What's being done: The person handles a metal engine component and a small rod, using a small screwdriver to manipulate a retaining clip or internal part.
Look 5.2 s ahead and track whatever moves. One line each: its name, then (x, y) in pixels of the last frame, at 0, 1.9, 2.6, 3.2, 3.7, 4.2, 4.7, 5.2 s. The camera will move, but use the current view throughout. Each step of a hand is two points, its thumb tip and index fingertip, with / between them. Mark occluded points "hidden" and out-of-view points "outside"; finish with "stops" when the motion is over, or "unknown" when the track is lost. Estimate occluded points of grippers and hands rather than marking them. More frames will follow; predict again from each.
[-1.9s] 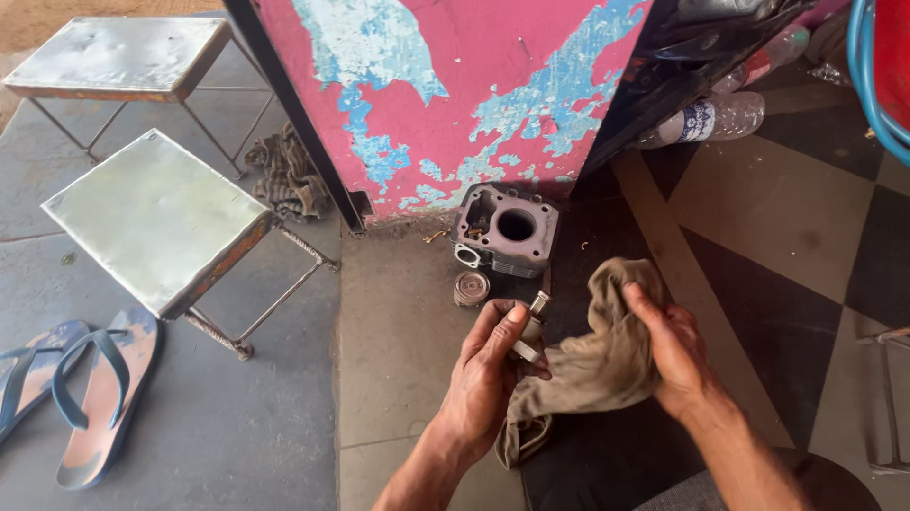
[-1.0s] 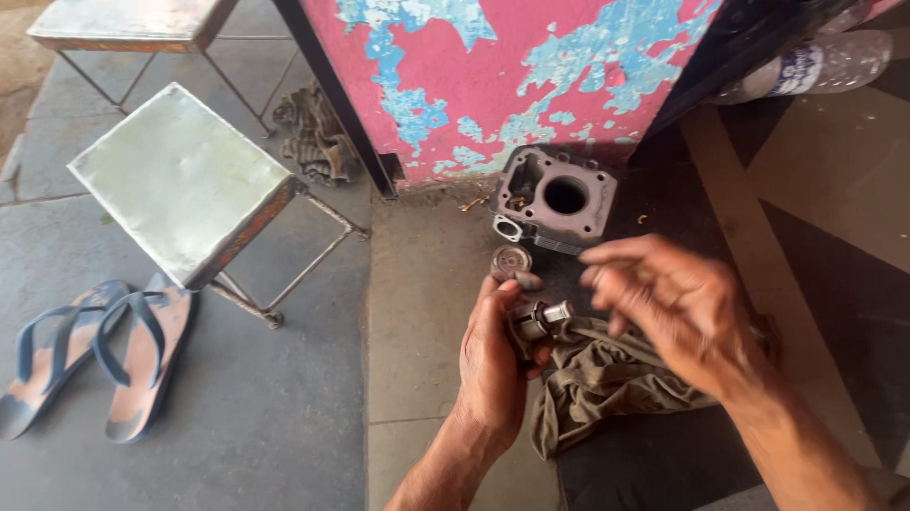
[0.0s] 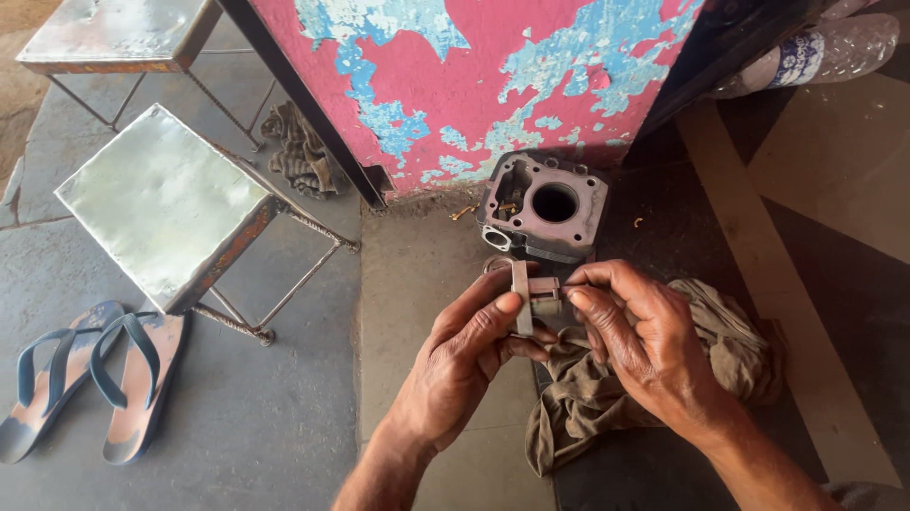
metal chain tensioner with oval flange: (530, 294) (429, 266) (473, 280) (526, 300) (529, 304) (532, 312) (538, 315) (540, 309)
large olive-brown rag: (654, 366) (770, 161) (633, 237) stops
small metal screw plug: hidden (699, 399) (668, 369) (467, 310) (530, 276) (546, 288) hidden hidden
left hand: (505, 299)/(538, 270) (421, 253)/(436, 242) (502, 296)/(489, 257) (545, 325)/(528, 274) (545, 327)/(531, 272) (554, 336)/(544, 276) (561, 340)/(545, 282) (560, 335)/(553, 267)
right hand: (575, 295)/(568, 293) outside (670, 348)/(670, 332) (580, 303)/(567, 269) (553, 317)/(541, 284) (562, 321)/(545, 290) (578, 321)/(558, 294) (578, 316)/(564, 281)

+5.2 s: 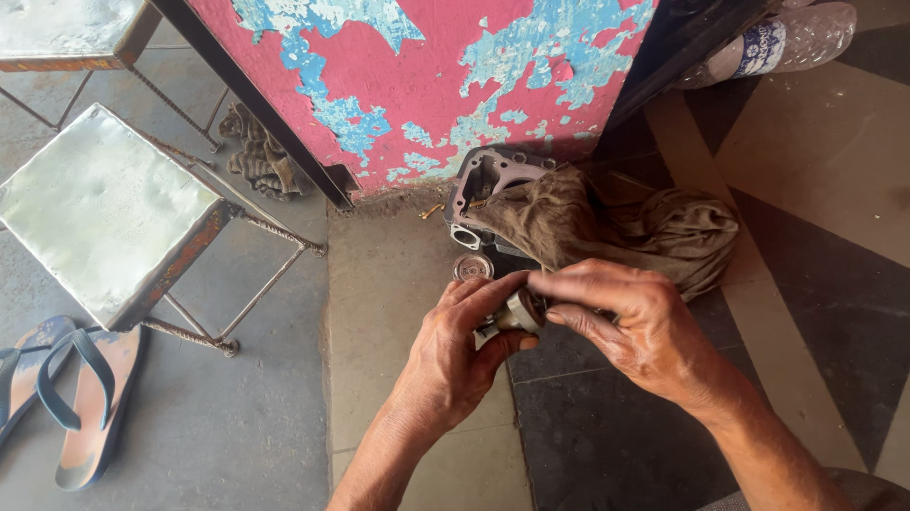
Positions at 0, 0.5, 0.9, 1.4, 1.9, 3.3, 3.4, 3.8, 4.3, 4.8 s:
metal chain tensioner with oval flange: (515, 314) (517, 309) (512, 301) (498, 296) (498, 293) (484, 274) (482, 275) (482, 275) (485, 275) (479, 271)
left hand: (536, 341)/(527, 270) (536, 344)/(526, 283) (526, 325)/(520, 274) (513, 319)/(502, 271) (513, 318)/(504, 271) (497, 295)/(490, 251) stops
right hand: (554, 320)/(539, 284) (558, 321)/(540, 296) (547, 314)/(531, 286) (527, 303)/(521, 284) (524, 303)/(521, 286) (512, 283)/(506, 259) (511, 282)/(506, 259) (512, 281)/(507, 265) (511, 274)/(514, 272) (509, 279)/(504, 262)

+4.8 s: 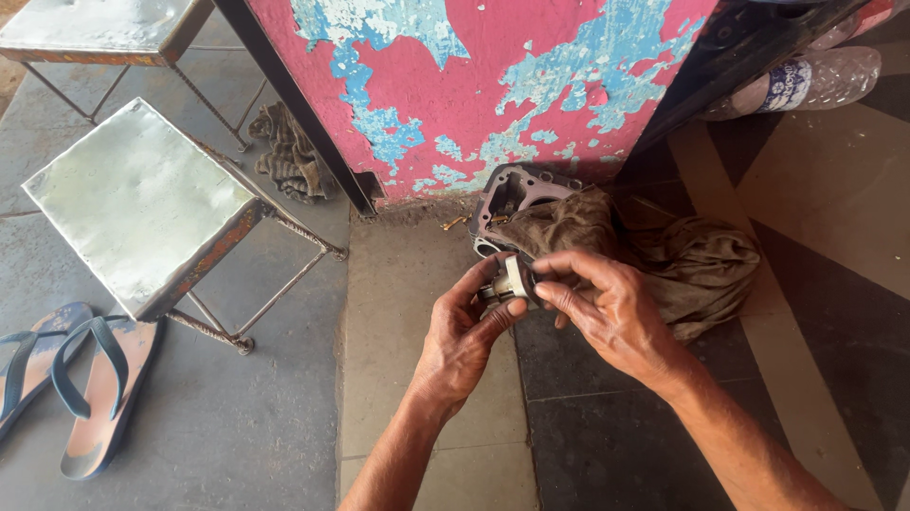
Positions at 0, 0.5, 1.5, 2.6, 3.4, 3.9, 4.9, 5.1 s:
left hand: (527, 306)/(516, 259) (526, 309)/(517, 261) (529, 309)/(519, 260) (537, 313)/(517, 265) (518, 281)/(491, 249) (503, 277)/(480, 247) stops
right hand: (540, 291)/(534, 274) (542, 292)/(538, 284) (544, 290)/(539, 293) (553, 282)/(537, 283) (557, 287)/(547, 283) (549, 292)/(539, 286) (549, 290)/(531, 296) (542, 300)/(537, 286)

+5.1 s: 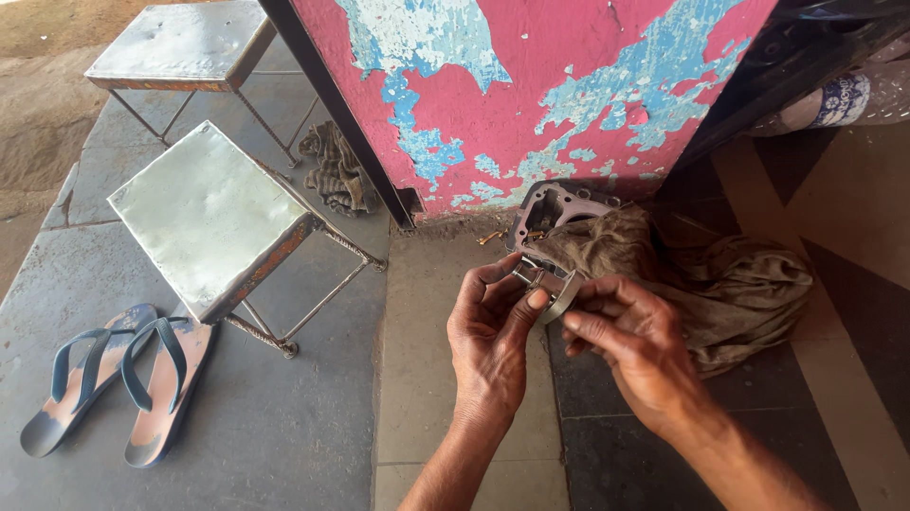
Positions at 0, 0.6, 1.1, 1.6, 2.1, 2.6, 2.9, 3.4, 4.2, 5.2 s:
metal chain tensioner with oval flange: (553, 288) (550, 286) (548, 285) (545, 285) (557, 288) (562, 301) (550, 308) (542, 305) (569, 286) (569, 300)
left hand: (541, 292)/(520, 261) (540, 294)/(518, 265) (539, 296)/(518, 265) (535, 293)/(513, 262) (533, 290)/(523, 266) (531, 288)/(536, 293) (516, 285)/(533, 299) (506, 284)/(526, 300) (539, 292)/(552, 298) (534, 289)/(562, 285)
right hand: (577, 315)/(571, 301) (575, 318)/(575, 301) (579, 318)/(573, 302) (574, 314)/(571, 300) (588, 304)/(580, 298) (587, 318)/(590, 295) (575, 327)/(580, 309) (568, 330)/(573, 317) (585, 300)/(566, 287) (559, 321)/(570, 293)

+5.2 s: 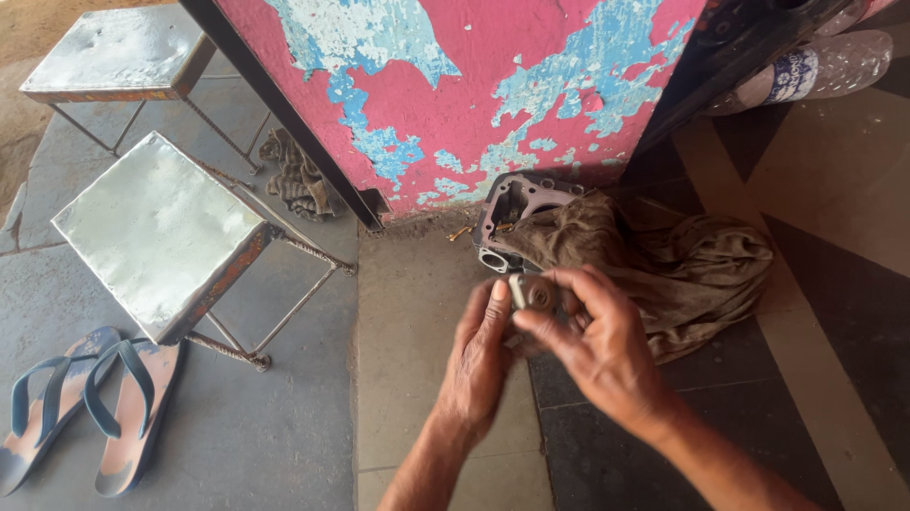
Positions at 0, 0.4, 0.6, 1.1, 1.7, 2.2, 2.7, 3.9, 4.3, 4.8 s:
metal chain tensioner with oval flange: (533, 294) (515, 307) (511, 304) (509, 302) (509, 296) (507, 292) (510, 303) (480, 302) (455, 314) (468, 304)
large olive-brown rag: (651, 264) (651, 264) (651, 264) (651, 264) (651, 264) (651, 264) (651, 264) (631, 266) (721, 234) (719, 259)
left hand: (497, 285)/(526, 279) (477, 283)/(521, 294) (471, 282)/(516, 295) (470, 279)/(509, 291) (486, 281)/(505, 278) (519, 296)/(503, 274) (493, 286)/(507, 289) (477, 289)/(482, 287) (446, 292)/(460, 292) (453, 298)/(477, 276)
right hand: (522, 316)/(534, 286) (547, 300)/(542, 304) (554, 295)/(548, 299) (531, 322)/(518, 302) (531, 321)/(523, 291) (554, 302)/(535, 303) (536, 332)/(522, 294) (598, 295)/(628, 251) (620, 285)/(640, 269) (676, 304)/(704, 292)

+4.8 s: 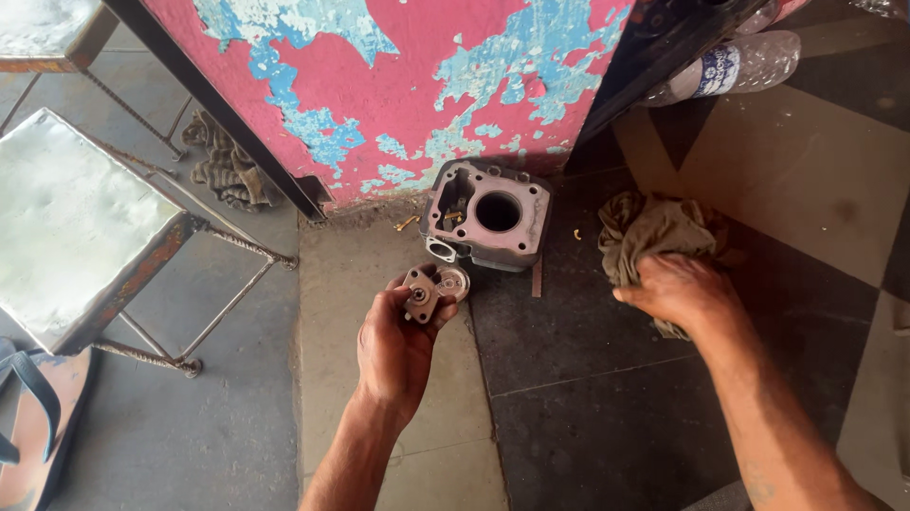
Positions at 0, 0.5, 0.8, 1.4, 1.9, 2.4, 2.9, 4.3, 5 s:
metal chain tensioner with oval flange: (418, 295) (441, 297) (453, 309) (466, 306) (464, 298) (468, 298) (471, 296) (470, 293) (461, 291)
thin flat metal strip: (536, 277) (536, 274) (546, 279) (501, 295) (491, 312) (494, 317) (494, 314) (500, 318) (521, 283)
left hand: (402, 289)/(426, 266) (425, 294)/(448, 271) (433, 300)/(457, 280) (442, 297)/(473, 276) (451, 291)/(471, 266) (463, 294)/(477, 267) (470, 294)/(480, 268) (456, 292)/(473, 264) (442, 285)/(465, 262)
right hand: (619, 289)/(644, 277) (530, 287)/(546, 271) (557, 288)/(564, 278) (518, 323)/(521, 325) (506, 329)/(510, 337) (510, 326)/(514, 330) (507, 325)/(509, 326) (500, 326)/(501, 343) (535, 312)/(533, 317)

